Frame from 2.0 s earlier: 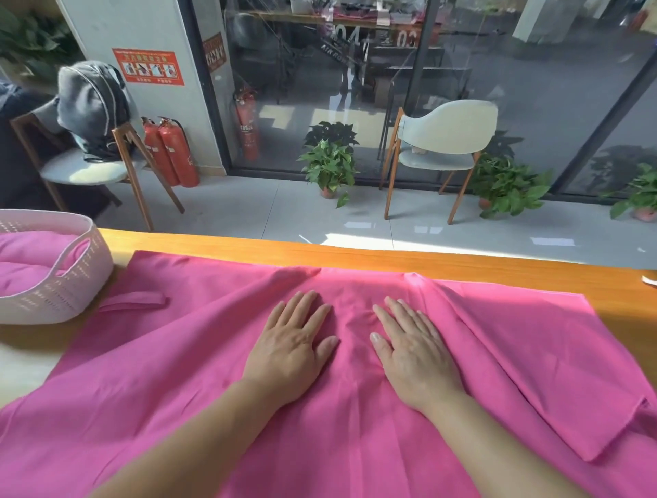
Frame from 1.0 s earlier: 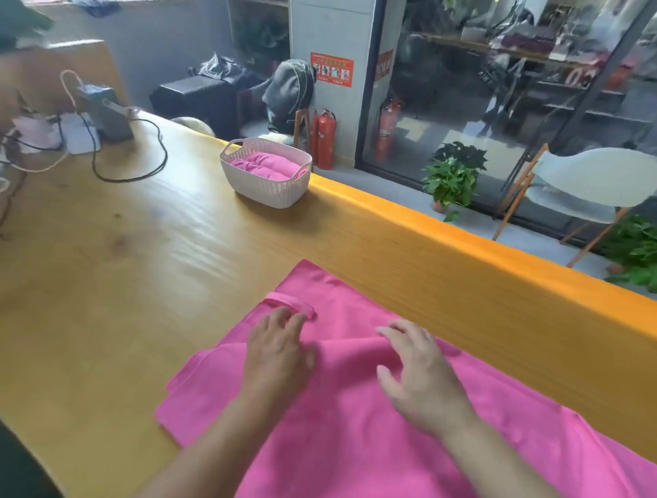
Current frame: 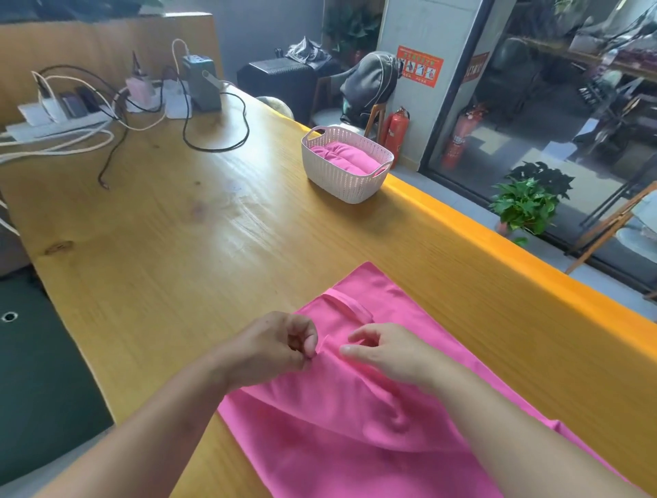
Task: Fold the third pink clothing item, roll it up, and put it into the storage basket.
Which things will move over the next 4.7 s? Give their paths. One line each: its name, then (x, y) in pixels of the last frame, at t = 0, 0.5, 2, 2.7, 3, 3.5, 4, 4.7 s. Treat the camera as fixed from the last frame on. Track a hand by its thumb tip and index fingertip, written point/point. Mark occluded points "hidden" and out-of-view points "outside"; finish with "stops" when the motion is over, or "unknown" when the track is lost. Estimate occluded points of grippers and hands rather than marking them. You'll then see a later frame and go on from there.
pink cloth with strap and snap buttons: (462, 472) (423, 423) (384, 412) (384, 420) (383, 421) (394, 424) (392, 427) (430, 460)
left hand: (300, 364)/(311, 357) (306, 310)/(287, 334) (275, 334)/(263, 324) (245, 340)/(232, 355) (249, 347)/(235, 357) (290, 331)/(285, 313) (313, 357)/(303, 321) (312, 372)/(294, 327)
right hand: (338, 349)/(345, 339) (373, 280)/(375, 290) (366, 262)/(375, 272) (369, 258)/(377, 272) (363, 258)/(375, 270) (372, 262)/(379, 269) (346, 267)/(346, 253) (339, 344)/(351, 301)

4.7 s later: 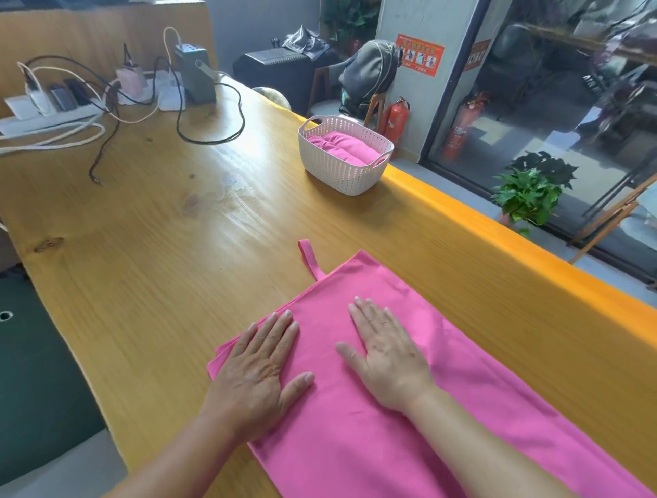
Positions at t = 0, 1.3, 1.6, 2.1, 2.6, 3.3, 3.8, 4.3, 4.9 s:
pink cloth with strap and snap buttons: (436, 462) outside outside outside outside outside outside outside outside
left hand: (313, 371)/(295, 324) (504, 413)/(496, 357) (520, 441)/(501, 376) outside outside outside outside outside outside
right hand: (341, 342)/(353, 297) (526, 445)/(531, 396) outside/(654, 476) outside outside outside outside outside outside

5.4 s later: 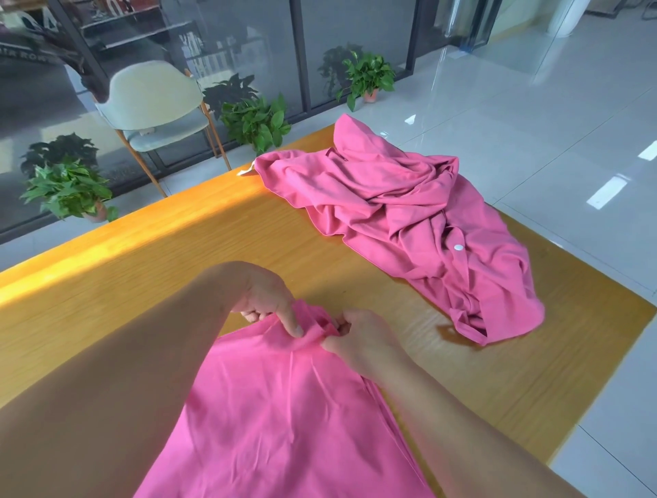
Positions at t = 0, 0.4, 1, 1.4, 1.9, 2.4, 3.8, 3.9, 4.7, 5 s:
pink cloth with strap and snap buttons: (210, 447) (211, 450) (208, 454) (205, 454) (203, 473) (215, 464) outside outside outside outside
left hand: (300, 339)/(295, 332) (306, 291)/(300, 286) (307, 294)/(303, 293) (286, 270)/(286, 269) (281, 263)/(286, 264) (284, 254)/(284, 259) (289, 322)/(284, 285) (266, 361)/(255, 319) outside/(126, 484) outside
right hand: (324, 336)/(332, 339) (332, 323)/(334, 336) (337, 323)/(347, 344) (338, 357)/(349, 365) (367, 402)/(392, 408) (395, 369)/(403, 391) (305, 390)/(310, 339) (280, 404)/(289, 348) (341, 420)/(348, 343) outside/(174, 449)

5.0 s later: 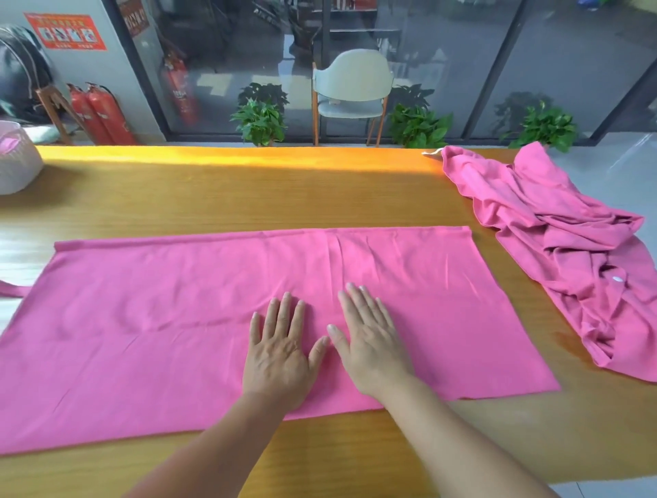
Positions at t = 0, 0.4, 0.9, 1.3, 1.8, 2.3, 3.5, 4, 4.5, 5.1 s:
pink cloth with strap and snap buttons: (267, 323) (267, 318) (274, 318) (283, 319) (277, 301) (281, 295) (256, 292) (220, 298) (234, 306) (244, 318)
left hand: (327, 337)/(298, 296) (246, 306)/(221, 276) (187, 272)/(158, 254) (308, 262)/(298, 236) (354, 242)/(349, 222) (390, 252)/(376, 225) (129, 260)/(130, 234) (92, 276)/(93, 249) (70, 313)/(70, 279) (192, 446)/(219, 394)
right hand: (335, 325)/(346, 285) (319, 306)/(336, 270) (367, 257)/(385, 232) (317, 255)/(326, 230) (367, 239)/(371, 221) (407, 241)/(412, 221) (175, 257)/(194, 232) (137, 267)/(162, 240) (146, 270)/(162, 243) (295, 405)/(298, 393)

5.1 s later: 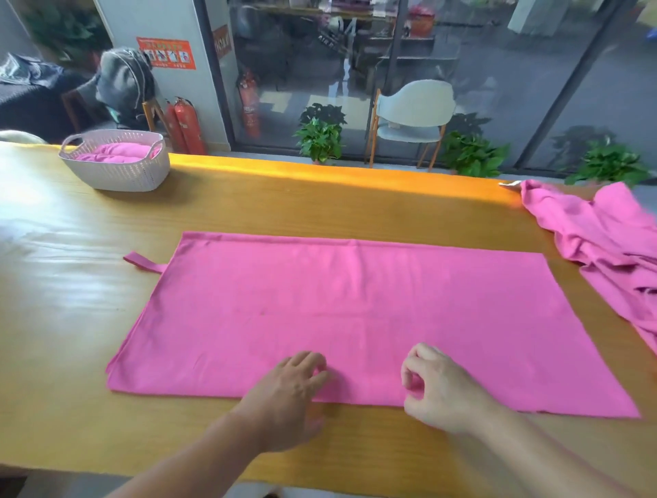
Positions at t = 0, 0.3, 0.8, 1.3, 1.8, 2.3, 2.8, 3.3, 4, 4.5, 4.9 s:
pink cloth with strap and snap buttons: (364, 318) (372, 315) (379, 313) (365, 277) (359, 276) (372, 268) (372, 275) (346, 270) (339, 260) (340, 261) (356, 260)
left hand: (323, 421)/(339, 381) (305, 408)/(319, 395) (313, 351)/(301, 360) (314, 237)/(306, 248) (317, 233)/(305, 242) (350, 251)/(354, 241) (319, 244)/(309, 233) (202, 223)/(201, 230) (255, 243)/(249, 231) (242, 239)/(238, 223) (248, 241)/(234, 221)
right hand: (413, 400)/(411, 391) (445, 410)/(432, 403) (442, 363)/(446, 374) (421, 244)/(425, 252) (409, 244)/(424, 250) (393, 242)/(390, 238) (375, 259)/(379, 263) (261, 245)/(259, 243) (262, 249)/(255, 236) (249, 252)/(252, 238) (300, 237)/(320, 221)

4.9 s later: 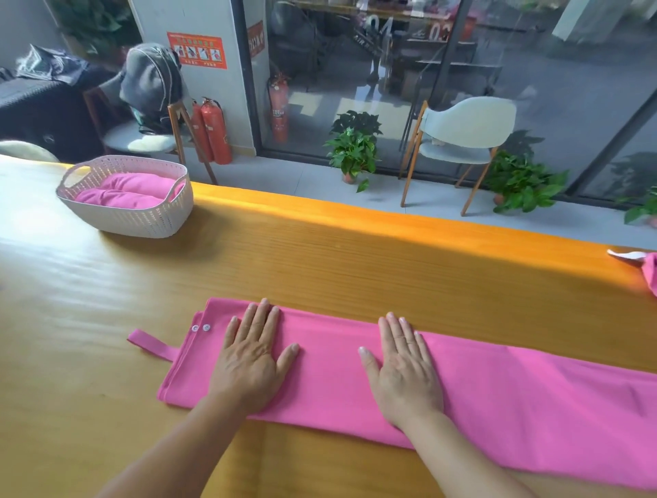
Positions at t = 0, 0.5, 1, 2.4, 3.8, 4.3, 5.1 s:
pink cloth with strap and snap buttons: (452, 395) (443, 397) (458, 398) (496, 400) (476, 398) (465, 395) (463, 345)
left hand: (293, 343)/(272, 300) (380, 366)/(362, 321) (475, 383)/(446, 343) (634, 393)/(595, 344) (562, 395)/(524, 357) (332, 342)/(279, 339) (433, 264)/(407, 239)
right hand: (368, 350)/(389, 311) (445, 373)/(451, 332) (557, 391)/(549, 347) outside (649, 410)/(632, 363) (478, 386)/(454, 353) (506, 369)/(498, 359)

